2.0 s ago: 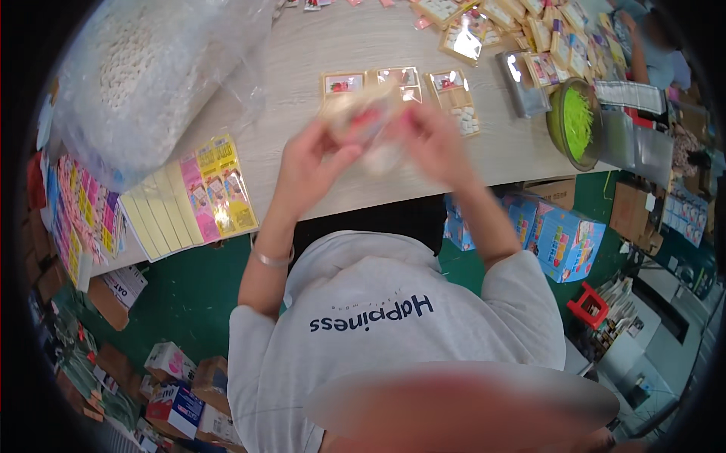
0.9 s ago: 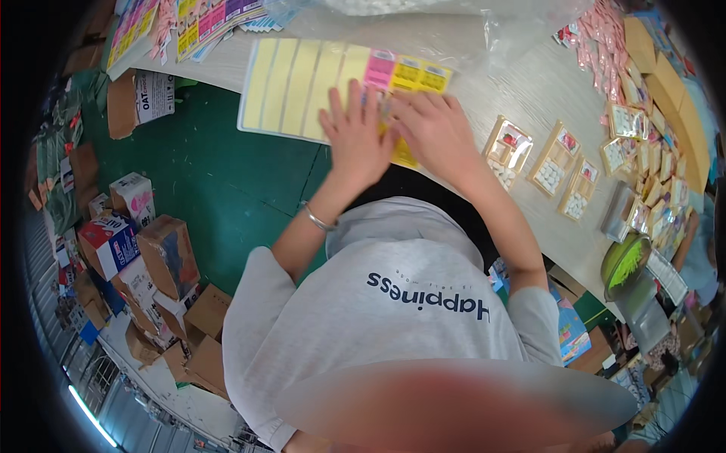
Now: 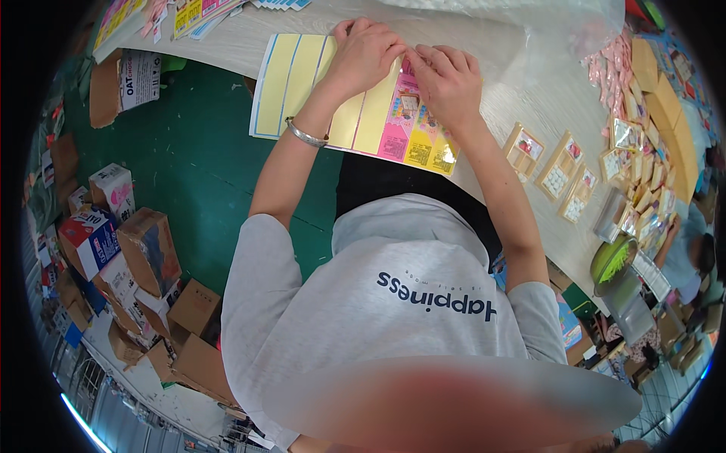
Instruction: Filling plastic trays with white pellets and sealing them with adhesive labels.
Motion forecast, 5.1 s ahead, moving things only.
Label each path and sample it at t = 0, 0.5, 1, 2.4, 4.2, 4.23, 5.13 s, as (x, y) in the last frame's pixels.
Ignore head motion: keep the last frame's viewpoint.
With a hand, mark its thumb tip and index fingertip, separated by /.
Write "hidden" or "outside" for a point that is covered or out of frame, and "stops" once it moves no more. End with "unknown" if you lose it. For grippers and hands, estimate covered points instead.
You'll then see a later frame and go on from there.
filled plastic pellet tray: (521, 153) (521, 153) (521, 153) (476, 196) (677, 220) (673, 198) hidden
filled plastic pellet tray: (560, 165) (560, 165) (560, 165) (560, 165) (566, 180) (553, 171) (520, 171)
yellow label backing sheet: (354, 100) (360, 67) (442, 75) (442, 75) (442, 75) (442, 75) (360, 76)
pink adhesive label: (402, 108) (420, 146) (548, 187) (501, 205) (689, 227) (685, 204) hidden
yellow adhesive label: (425, 122) (425, 122) (425, 122) (425, 122) (425, 122) (425, 122) (419, 102)
left hand: (399, 46)/(397, 46) (380, 15)/(375, 8) (513, 179)/(494, 165) (450, 195)/(459, 188) (567, 194)/(589, 159) (561, 194)/(583, 158) (413, 74)/(418, 41)
right hand: (419, 69)/(409, 52) (436, 192)/(435, 185) (542, 186)/(553, 187) (495, 189)/(498, 178) (683, 218)/(682, 219) (684, 218)/(682, 221) (429, 53)/(431, 42)

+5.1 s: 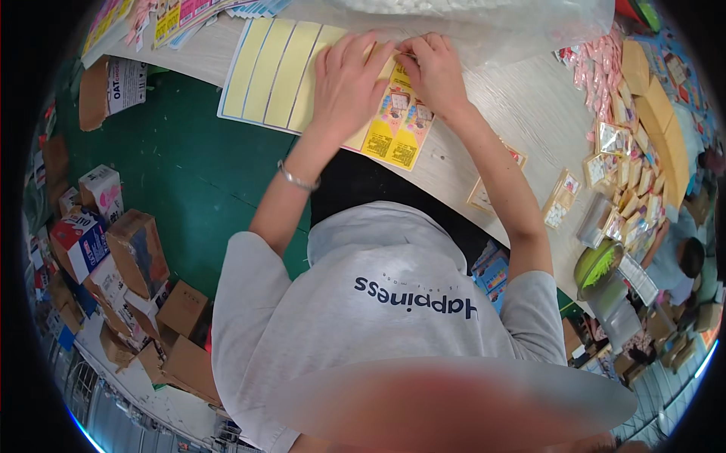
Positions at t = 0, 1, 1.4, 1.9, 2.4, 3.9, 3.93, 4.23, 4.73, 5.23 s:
filled plastic pellet tray: (495, 179) (495, 179) (495, 179) (495, 179) (448, 203) (524, 250) (523, 250) (521, 245) (613, 192) hidden
filled plastic pellet tray: (560, 198) (560, 198) (560, 198) (560, 198) (560, 198) (560, 198) (560, 198) (560, 198) (560, 198) (546, 196)
yellow label backing sheet: (323, 88) (346, 74) (360, 77) stops
yellow adhesive label: (391, 109) (427, 211) (530, 206) (519, 185) (471, 208) (571, 258) (570, 260) (574, 272) (619, 201) hidden
left hand: (383, 80)/(387, 47) (378, 31)/(373, 26) (492, 209)/(477, 191) (484, 166)/(463, 156) (430, 202)/(417, 195) (489, 233)/(505, 225) (489, 236)/(506, 232) (500, 239)/(514, 236) (578, 195)/(594, 155) (518, 210)/(550, 169)
right hand: (401, 58)/(404, 47) (449, 267)/(454, 261) (534, 201)/(544, 203) (516, 180)/(527, 184) (463, 200)/(484, 201) (511, 249)/(523, 237) (507, 250)/(521, 241) (507, 247)/(520, 236) (615, 199)/(618, 190) (632, 185)/(644, 176)

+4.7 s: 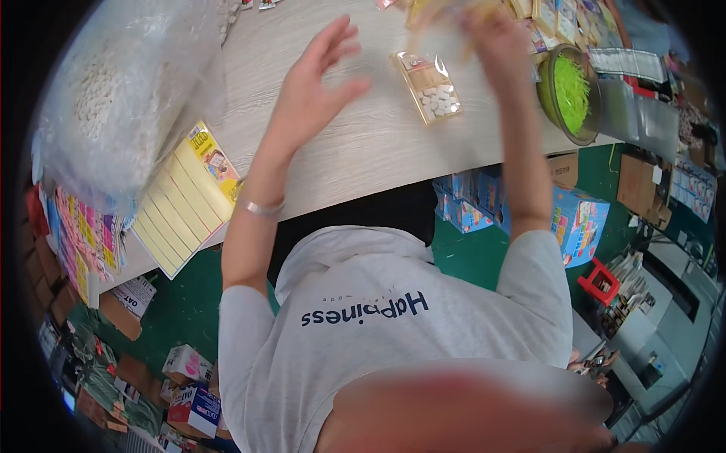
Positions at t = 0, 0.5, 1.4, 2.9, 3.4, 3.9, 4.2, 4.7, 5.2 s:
filled plastic pellet tray: (428, 86) (386, 109) (213, 217) stops
yellow label backing sheet: (187, 200) (187, 200) (195, 206) (211, 207) (213, 203) (206, 206) (233, 218) stops
yellow adhesive label: (216, 164) (216, 164) (235, 165) (246, 169) (250, 165) (225, 158) (206, 148) (202, 158) (191, 163)
left hand: (377, 79)/(354, 26) (405, 138)/(388, 74) (200, 137)/(201, 134) (212, 135)/(218, 136) (217, 131)/(222, 135) (196, 146)/(195, 146) (191, 177)/(189, 172) stops
right hand: (465, 19)/(462, 7) outside (212, 129)/(208, 125) (228, 130)/(207, 133) (241, 130)/(222, 137) (212, 131)/(201, 122) (200, 173)/(183, 159) (195, 173)/(185, 171) (202, 168)/(191, 169)

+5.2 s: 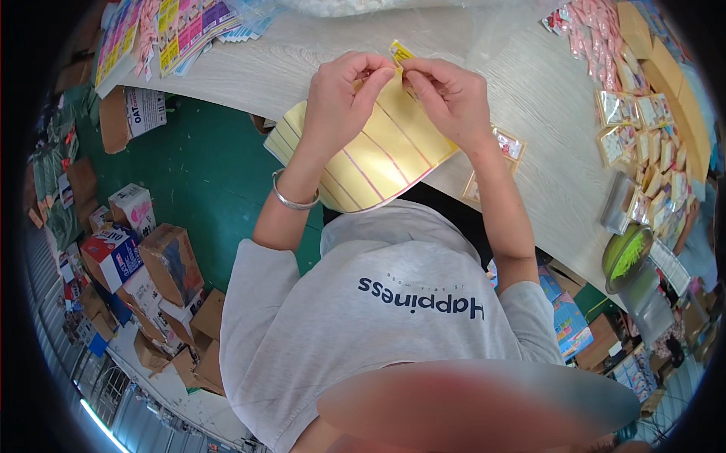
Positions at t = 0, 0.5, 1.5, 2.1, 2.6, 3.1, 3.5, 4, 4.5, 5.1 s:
filled plastic pellet tray: (499, 162) (499, 162) (499, 162) (499, 162) (455, 196) (468, 205) (500, 197) (511, 228) (497, 223) (490, 170)
yellow label backing sheet: (369, 138) (349, 149) (324, 83) stops
yellow adhesive label: (408, 60) (428, 145) (502, 173) (493, 165) (449, 191) (455, 202) (480, 191) (477, 173) (486, 214) (471, 170)
left hand: (390, 71)/(387, 68) (399, 80)/(398, 84) (493, 170)/(477, 160) (483, 159)/(460, 148) (439, 194)/(430, 185) (438, 200)/(449, 184) (458, 187)/(463, 166) (461, 198)/(467, 179) (464, 215)/(476, 214) (465, 179)/(471, 164)
right hand: (412, 75)/(403, 65) (441, 93)/(420, 82) (526, 188)/(536, 188) (514, 172)/(533, 167) (470, 190)/(497, 177) (481, 194)/(477, 173) (507, 227)/(509, 201) (491, 219)/(500, 203) (481, 227)/(494, 214) (479, 187)/(483, 175)

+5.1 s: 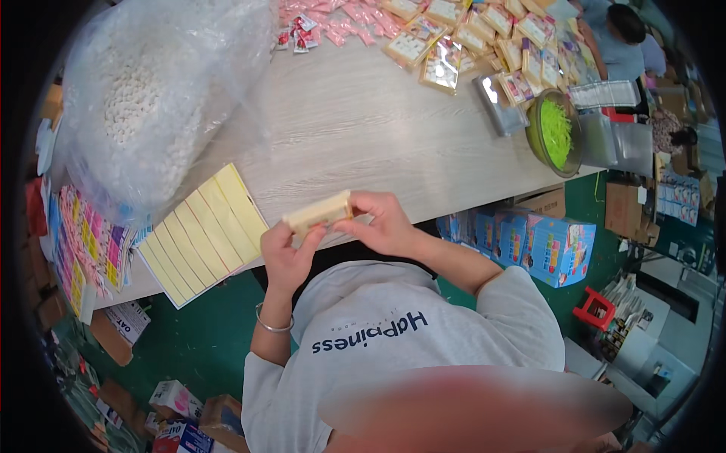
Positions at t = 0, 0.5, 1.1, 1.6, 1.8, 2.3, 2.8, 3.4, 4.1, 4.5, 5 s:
filled plastic pellet tray: (319, 213) (471, 23) hidden hidden hidden hidden hidden hidden hidden hidden hidden
yellow label backing sheet: (204, 234) (209, 236) (254, 261) (218, 283) (228, 265) (231, 271) stops
left hand: (323, 229)/(318, 215) (260, 222)/(220, 208) (248, 288)/(235, 280) (213, 294)/(213, 295) (197, 260)/(196, 260) (151, 303)/(162, 294) (253, 169)/(264, 168) (290, 162)/(292, 168) (326, 102)/(323, 89) (334, 109)/(329, 101) (341, 105)/(335, 103)
right hand: (337, 225)/(334, 214) (472, 13)/(466, 11) (267, 247)/(270, 240) (260, 231)/(258, 233) (265, 238)/(261, 234) (264, 241)/(256, 233) (283, 83)/(287, 82) outside outside outside outside

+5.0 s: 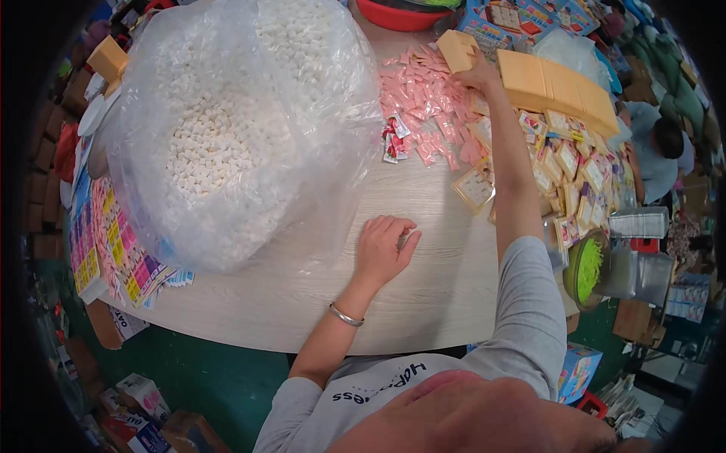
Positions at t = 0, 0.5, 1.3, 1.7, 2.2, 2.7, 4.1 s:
stack of empty beige trays: (459, 52) (473, 58) (345, 326) (337, 346) (342, 336) (349, 340) (371, 332)
left hand: (416, 232)/(411, 229) (418, 232)/(413, 232) (362, 312)/(359, 282) (343, 320)/(339, 296) (325, 318)/(346, 294) (362, 325)/(350, 299) (340, 317)/(361, 292)
right hand: (453, 78)/(476, 45) (444, 49)/(474, 44) (371, 319)/(367, 310) (360, 324)/(356, 322) (406, 244)/(410, 240) (375, 331)/(375, 330) (493, 280)/(495, 282)

